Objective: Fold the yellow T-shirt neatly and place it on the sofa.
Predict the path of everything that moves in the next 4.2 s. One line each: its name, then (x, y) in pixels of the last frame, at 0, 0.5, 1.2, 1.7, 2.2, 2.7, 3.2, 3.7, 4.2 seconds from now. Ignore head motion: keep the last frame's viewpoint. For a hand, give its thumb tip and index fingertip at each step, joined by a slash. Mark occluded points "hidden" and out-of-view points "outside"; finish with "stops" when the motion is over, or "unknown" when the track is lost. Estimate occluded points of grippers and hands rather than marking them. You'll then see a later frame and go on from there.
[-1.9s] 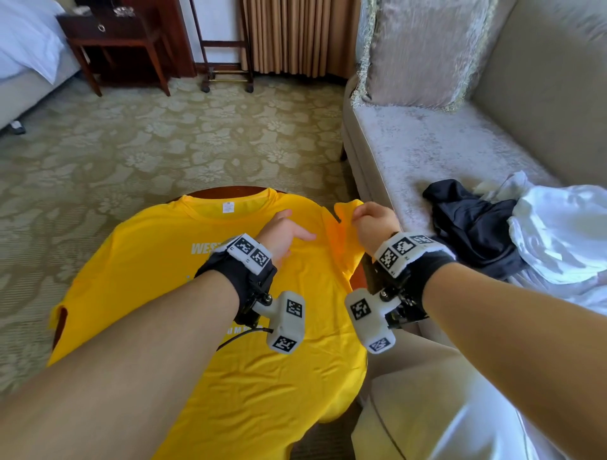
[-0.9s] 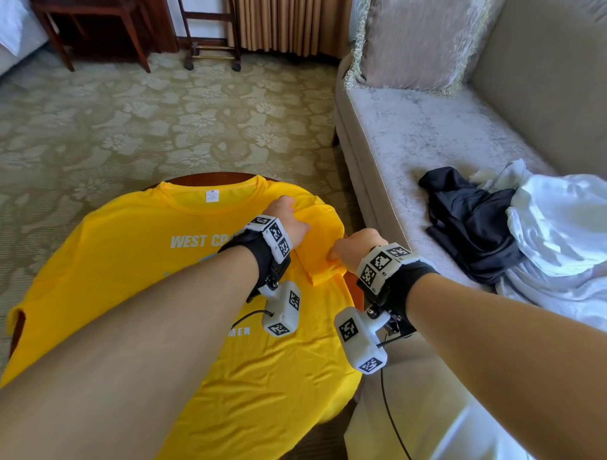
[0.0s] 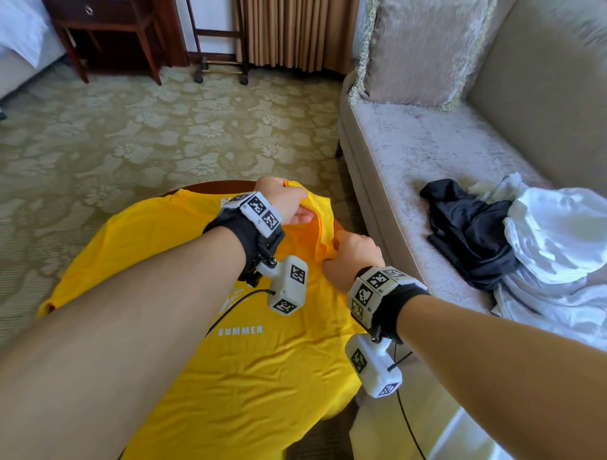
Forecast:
yellow T-shirt: (237, 313) (235, 314) (240, 316) (220, 330) (202, 333) (203, 329) (202, 327) (187, 330) (198, 331)
left hand: (304, 196)/(302, 197) (275, 233)/(244, 212) (269, 261)/(255, 219) (61, 282)/(54, 295) (33, 296)/(39, 296) (51, 294)/(73, 307) (38, 274)/(63, 271) (36, 250)/(33, 213) (78, 249)/(87, 213)
right hand: (332, 259)/(335, 256) (310, 250)/(320, 231) (289, 281)/(312, 232) (97, 297)/(129, 245) (68, 325)/(93, 249) (58, 316)/(102, 239) (56, 328)/(104, 243) (56, 240)/(83, 232) (105, 231)/(121, 228)

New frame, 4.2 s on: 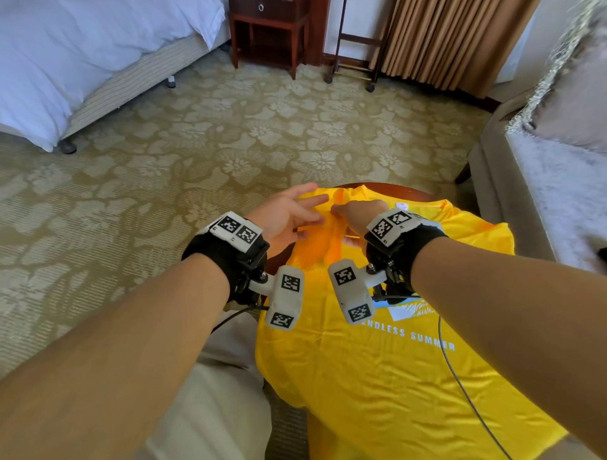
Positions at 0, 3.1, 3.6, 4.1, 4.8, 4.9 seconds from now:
yellow T-shirt: (398, 327) (412, 299) (397, 353) (403, 355) (408, 380) (410, 382)
left hand: (316, 220)/(322, 190) (337, 150)/(314, 151) (311, 285)/(293, 267) (359, 301)/(338, 264) (343, 334)/(352, 321) (345, 338)/(354, 327)
right hand: (328, 209)/(340, 210) (559, 211)/(562, 220) unknown

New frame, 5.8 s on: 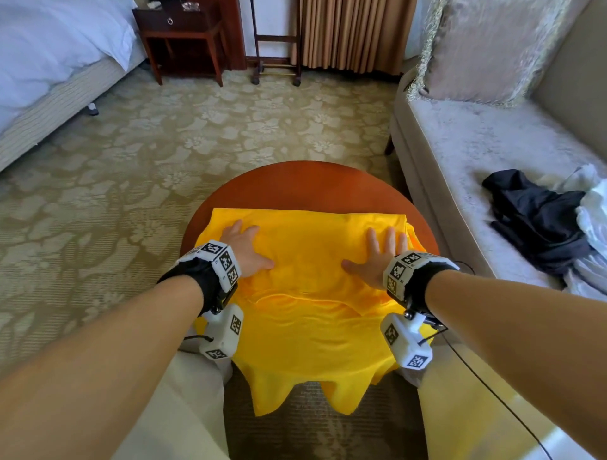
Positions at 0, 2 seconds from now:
yellow T-shirt: (311, 294) (309, 280)
left hand: (273, 262)/(256, 225) (220, 178)/(203, 186)
right hand: (342, 261)/(372, 230) (386, 187)/(389, 189)

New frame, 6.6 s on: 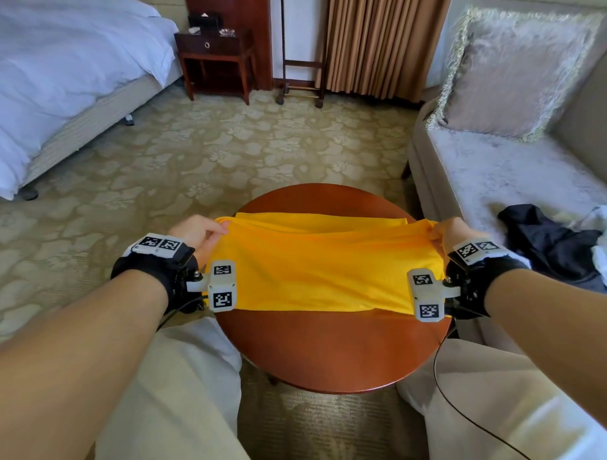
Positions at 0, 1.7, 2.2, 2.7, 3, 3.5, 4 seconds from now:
yellow T-shirt: (327, 264) hidden hidden (323, 259) (323, 258) (321, 259) (314, 256)

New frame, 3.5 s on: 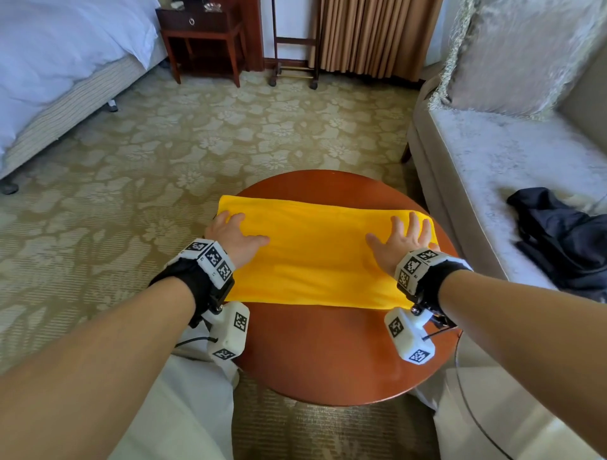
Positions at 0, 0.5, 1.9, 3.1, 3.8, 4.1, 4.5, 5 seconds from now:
yellow T-shirt: (321, 254) (313, 251) (324, 287) (350, 299) (350, 266) (344, 249) (341, 228) (335, 229)
left hand: (268, 236)/(242, 214) (266, 249)/(233, 225) (264, 328)/(231, 302) (286, 326)/(273, 296) (292, 259)/(290, 234) (293, 211)/(284, 215) (300, 177)/(295, 180) (300, 179)/(287, 193)
right hand: (369, 232)/(395, 218) (365, 235)/(390, 213) (366, 289)/(400, 280) (429, 338)/(428, 343) (435, 281)/(431, 262) (410, 225)/(423, 230) (401, 185)/(406, 189) (389, 193)/(389, 200)

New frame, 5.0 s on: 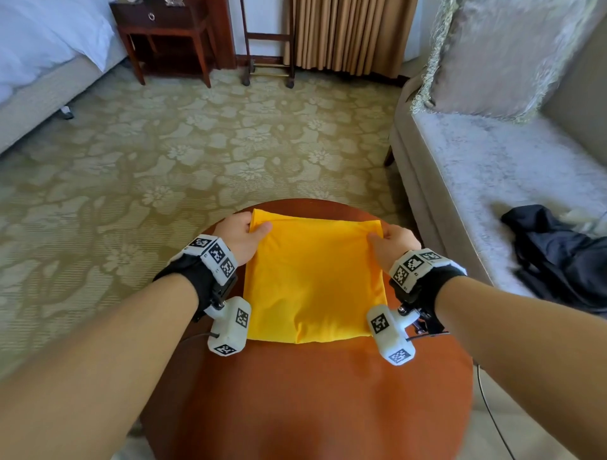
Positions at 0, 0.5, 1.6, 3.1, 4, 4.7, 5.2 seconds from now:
yellow T-shirt: (315, 278) (313, 276) (315, 278) (292, 338) (286, 335) (285, 328) (293, 374)
left hand: (269, 221)/(255, 239) (275, 215)/(250, 229) (309, 298)/(298, 255) (301, 395)/(279, 335) (282, 329)/(265, 278) (259, 335)/(234, 278) (247, 415)/(206, 429)
right hand: (376, 232)/(376, 238) (367, 230)/(376, 237) (306, 300)/(325, 257) (352, 358)/(368, 353) (295, 327)/(314, 274) (303, 324)/(333, 268) (360, 399)/(365, 402)

